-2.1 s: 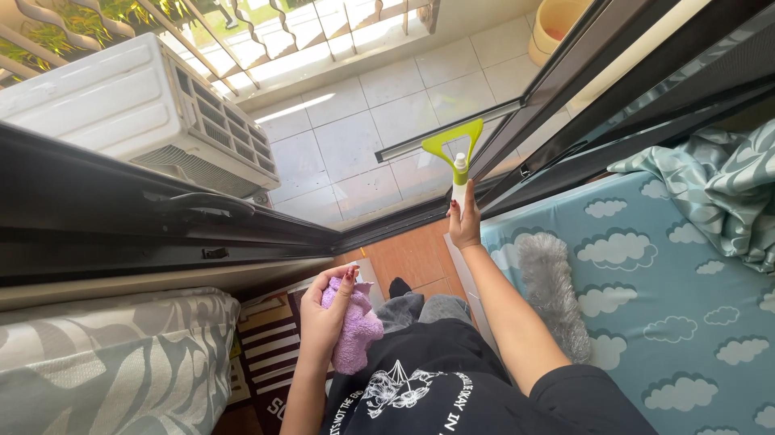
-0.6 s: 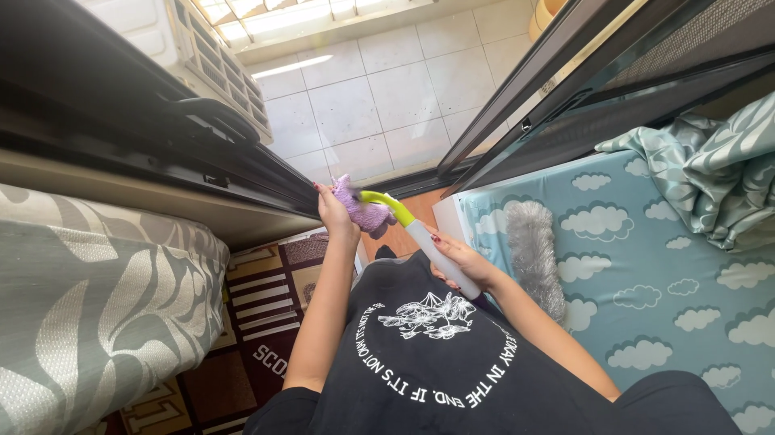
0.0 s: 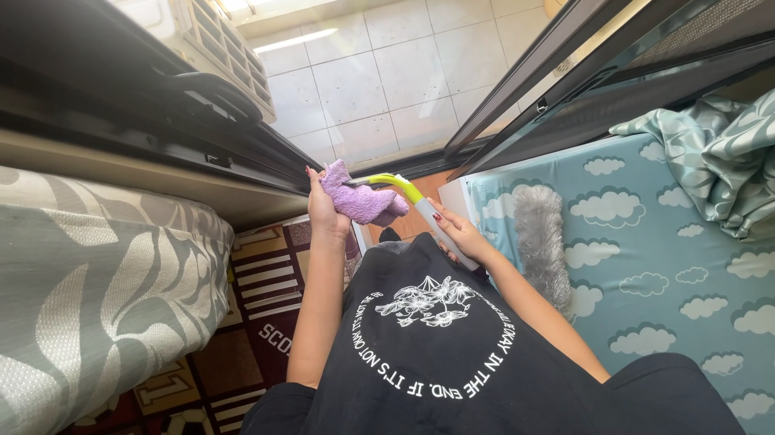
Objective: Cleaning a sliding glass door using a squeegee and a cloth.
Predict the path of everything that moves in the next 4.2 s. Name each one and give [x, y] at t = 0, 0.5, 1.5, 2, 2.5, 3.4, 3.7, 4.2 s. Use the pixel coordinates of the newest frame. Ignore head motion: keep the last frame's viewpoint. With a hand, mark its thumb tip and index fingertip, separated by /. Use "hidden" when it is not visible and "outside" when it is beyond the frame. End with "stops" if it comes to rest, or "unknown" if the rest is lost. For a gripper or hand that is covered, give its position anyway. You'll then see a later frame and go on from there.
green and white squeegee: [415, 197] [412, 170] [334, 132] [325, 120] [346, 118] [426, 131] [431, 144] [431, 181]
purple cloth: [360, 199] [309, 230] [325, 254] [318, 257] [316, 258] [346, 236] [353, 227] [320, 186]
left hand: [306, 171]/[331, 169] [257, 214]/[283, 195] [273, 231]/[301, 224] [266, 232]/[296, 226] [265, 236]/[289, 233] [305, 199]/[327, 207] [300, 199]/[337, 193] [285, 190]/[304, 171]
right hand: [437, 219]/[428, 200] [431, 212]/[432, 179] [382, 137]/[350, 133] [380, 113]/[337, 121] [396, 120]/[359, 120] [440, 162]/[437, 138] [442, 179]/[441, 154] [456, 213]/[443, 189]

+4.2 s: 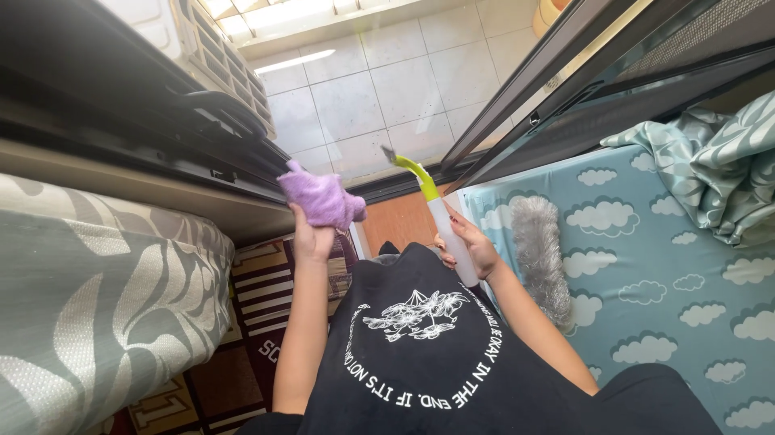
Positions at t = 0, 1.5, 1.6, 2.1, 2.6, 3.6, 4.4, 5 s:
green and white squeegee: [430, 191] [423, 192] [442, 188] [489, 160] [502, 115] [481, 114] [447, 136] [400, 165]
purple cloth: [321, 198] [332, 205] [327, 203] [325, 204] [324, 205] [327, 204] [326, 212] [349, 204]
left hand: [287, 202]/[306, 184] [290, 202]/[320, 179] [285, 208]/[311, 187] [288, 206]/[312, 188] [286, 206]/[309, 187] [291, 201]/[313, 186] [291, 211]/[312, 197] [315, 202]/[334, 192]
right hand: [454, 221]/[441, 199] [437, 215]/[435, 198] [448, 212]/[450, 195] [472, 198]/[472, 187] [490, 147]/[475, 138] [468, 130]/[448, 130] [435, 151]/[421, 154] [399, 183]/[388, 190]

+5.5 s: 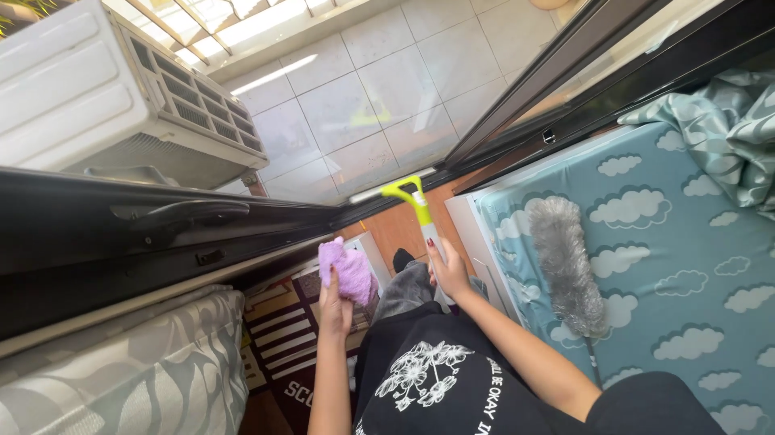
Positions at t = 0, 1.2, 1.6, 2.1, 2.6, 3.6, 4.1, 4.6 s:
green and white squeegee: [423, 214] [377, 373] [381, 371] [364, 374] [377, 351] [342, 349] [308, 338] [310, 340]
purple cloth: [348, 269] [358, 169] [280, 167] [334, 193] [383, 269] [410, 324] [382, 304] [407, 292]
left hand: [332, 270]/[336, 254] [387, 350]/[386, 324] [389, 352]/[391, 328] [371, 354]/[375, 331] [385, 328]/[391, 315] [344, 339]/[345, 343] [307, 336]/[312, 337] [418, 313]/[406, 286]
right hand: [430, 243]/[427, 245] [380, 206]/[376, 192] [301, 181]/[281, 177] [353, 202]/[338, 200] [403, 261]/[390, 257] [412, 313]/[411, 307] [403, 314]/[402, 311] [424, 307]/[423, 295]

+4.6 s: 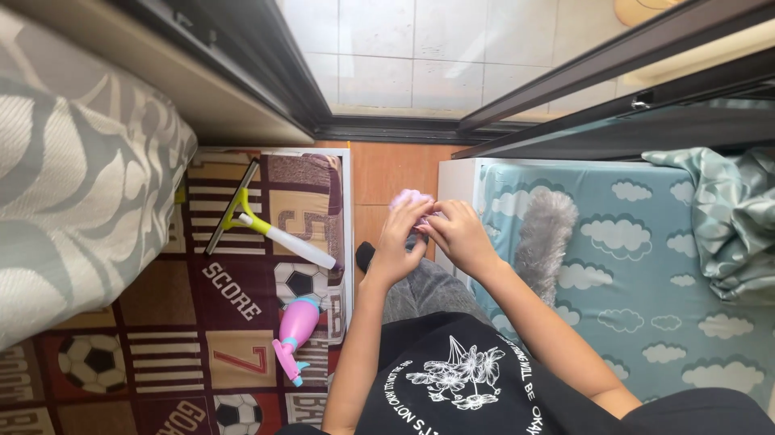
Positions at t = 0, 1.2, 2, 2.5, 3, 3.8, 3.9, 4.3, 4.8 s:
purple cloth: [413, 205] [508, 246] [665, 234] [558, 260] [541, 251] [549, 243] [541, 223] [498, 194] [508, 184]
left hand: [414, 233]/[417, 196] [552, 259]/[551, 252] [574, 255]/[571, 242] [499, 255]/[496, 255] [496, 259]/[486, 250] [524, 248]/[524, 246] [516, 236]/[515, 229] [508, 218]/[502, 202] [493, 246]/[486, 229]
right hand: [424, 229]/[427, 217] [504, 248]/[492, 236] [729, 319]/[729, 291] [607, 311]/[600, 303] [583, 250]/[591, 233] [570, 252]/[569, 243] [573, 244]/[567, 233] [557, 207]/[518, 200] [547, 172]/[523, 158]

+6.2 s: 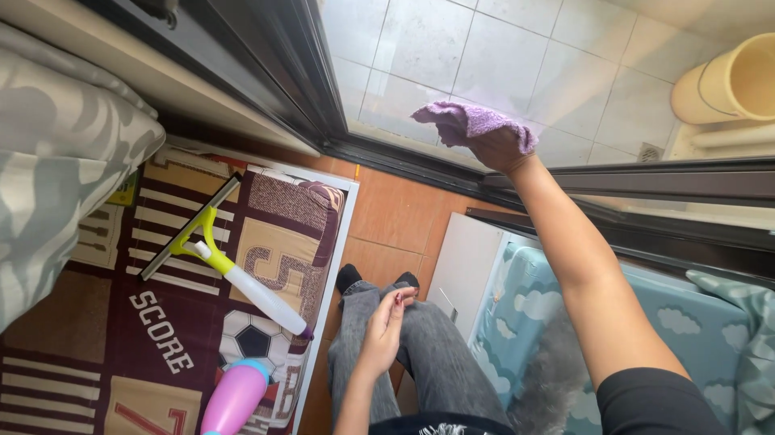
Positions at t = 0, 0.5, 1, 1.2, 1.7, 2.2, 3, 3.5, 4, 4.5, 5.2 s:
purple cloth: [473, 122] [446, 128] [440, 147] [446, 154] [514, 145] [501, 155] [475, 170] [430, 214] [427, 244] [499, 215] [544, 151]
left hand: [400, 300]/[415, 294] [391, 293]/[405, 286] [381, 281]/[395, 278] [385, 279]/[398, 276] [373, 288]/[390, 282] [411, 266]/[422, 263] [395, 247]/[403, 245] [401, 248]/[393, 232] [436, 268]/[430, 257] [504, 295]/[493, 241] [445, 235]/[435, 206]
right hand: [444, 140]/[435, 115] [436, 137]/[421, 119] [429, 162]/[420, 150] [432, 170]/[425, 157] [497, 171]/[492, 159] [478, 164]/[480, 148] [475, 187]/[476, 174] [438, 197]/[431, 195] [460, 247]/[450, 244] [533, 210]/[504, 193] [589, 162]/[573, 153]

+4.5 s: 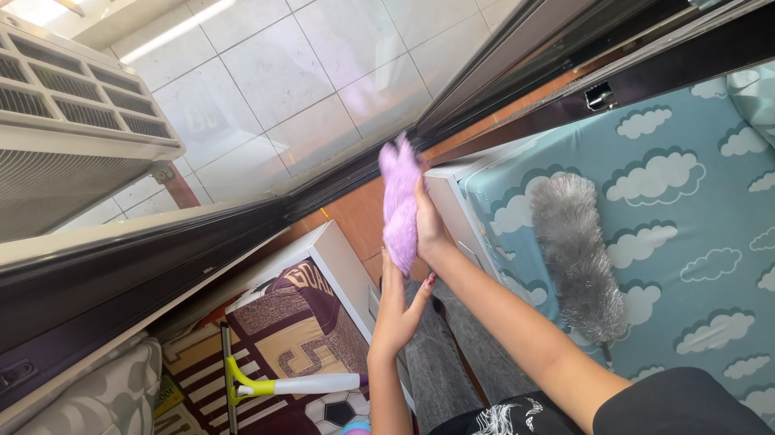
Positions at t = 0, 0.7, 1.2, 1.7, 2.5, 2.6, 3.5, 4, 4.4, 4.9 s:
purple cloth: [400, 203] [397, 114] [388, 141] [395, 139] [327, 285] [357, 420] hidden [110, 273] [395, 323] [409, 424]
left hand: [430, 281]/[395, 243] [375, 254]/[356, 233] [360, 236]/[349, 218] [342, 245]/[343, 227] outside/[366, 423] outside outside outside outside [324, 405]/[304, 418]
right hand: [415, 182]/[393, 179] [430, 97]/[424, 90] [412, 114]/[397, 113] [423, 127]/[407, 120] [392, 220]/[321, 226] [410, 346]/[301, 368] unknown

